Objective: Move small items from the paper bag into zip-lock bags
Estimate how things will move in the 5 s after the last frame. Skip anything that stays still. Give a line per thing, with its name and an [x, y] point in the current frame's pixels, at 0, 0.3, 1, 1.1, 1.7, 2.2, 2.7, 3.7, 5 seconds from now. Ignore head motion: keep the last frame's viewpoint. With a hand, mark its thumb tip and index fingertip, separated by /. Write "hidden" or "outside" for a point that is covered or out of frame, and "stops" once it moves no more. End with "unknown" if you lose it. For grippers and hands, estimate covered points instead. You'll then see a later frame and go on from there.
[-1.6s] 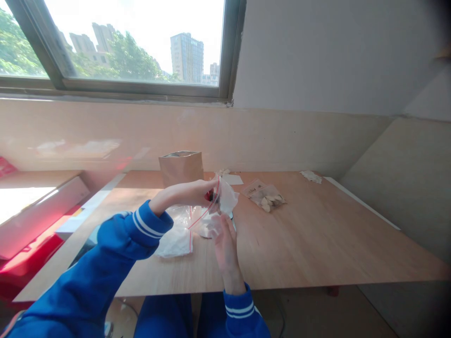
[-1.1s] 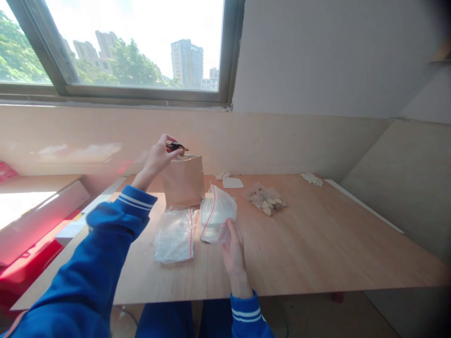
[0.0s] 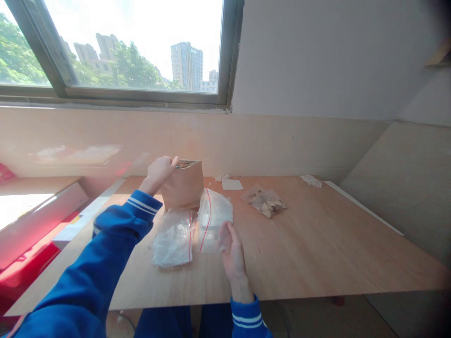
clear zip-lock bag with red seal: [215, 221] [221, 219] [221, 219] [217, 216] [195, 218] [172, 235] stops
zip-lock bag of pale dried slices: [266, 202] [266, 202] [266, 202] [266, 202] [266, 202] [266, 202] [260, 200] [198, 260] [203, 248]
left hand: [177, 159]/[173, 170] [186, 170]/[185, 173] [217, 204]/[212, 210] [212, 202]/[207, 206] [188, 198]/[186, 207] [167, 207]/[162, 205] [186, 239]/[185, 225] [206, 238]/[200, 247] [207, 239]/[204, 251]
right hand: [227, 224]/[225, 223] [227, 223]/[225, 226] [226, 226]/[216, 223] [236, 222]/[217, 223] [205, 232]/[199, 247] [224, 229]/[218, 232] [260, 215]/[263, 204] [230, 229]/[234, 219] [216, 232]/[210, 235]

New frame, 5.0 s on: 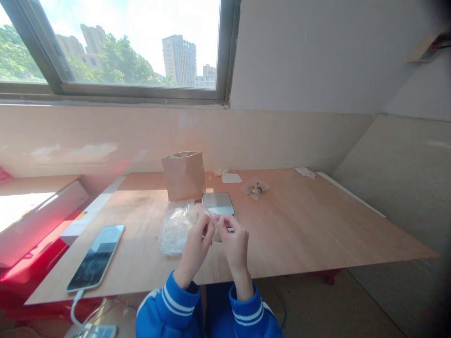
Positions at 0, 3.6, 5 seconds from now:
zip-lock bag of pale dried slices: [214, 229] [191, 212] hidden
handful of pale dried slices: hidden [193, 205] [178, 151]
left hand: [215, 224]/[212, 235] [186, 209]/[192, 209] unknown
right hand: [222, 218]/[217, 221] [189, 212]/[187, 212] [177, 147]/[177, 146]

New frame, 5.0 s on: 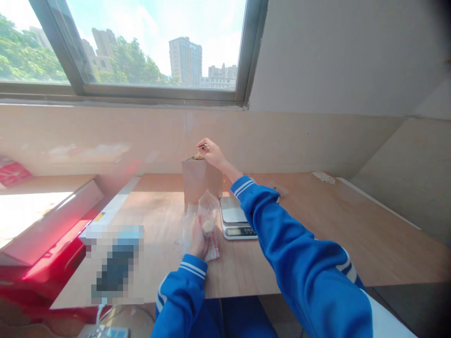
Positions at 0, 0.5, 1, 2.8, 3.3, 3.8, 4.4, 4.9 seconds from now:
zip-lock bag of pale dried slices: hidden hidden [209, 216] [209, 217] [210, 216] [218, 221] [225, 228] [211, 226]
handful of pale dried slices: hidden hidden [209, 225] [210, 155] [207, 157] hidden hidden hidden
right hand: [199, 149]/[198, 148] [197, 162]/[197, 163] [196, 163]/[201, 168] [212, 163]/[207, 158] [209, 154]/[206, 157] unknown

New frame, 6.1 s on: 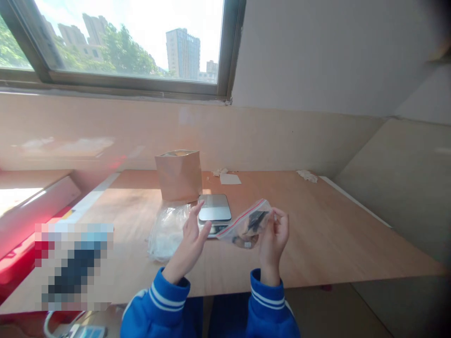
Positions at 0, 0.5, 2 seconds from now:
zip-lock bag of dark and tan pieces: [247, 226] [219, 247] [213, 259]
left hand: [208, 225]/[204, 206] [225, 235]/[220, 244] [213, 237]/[211, 249]
right hand: [271, 213]/[269, 213] [240, 226]/[240, 222] [212, 239]/[207, 253]

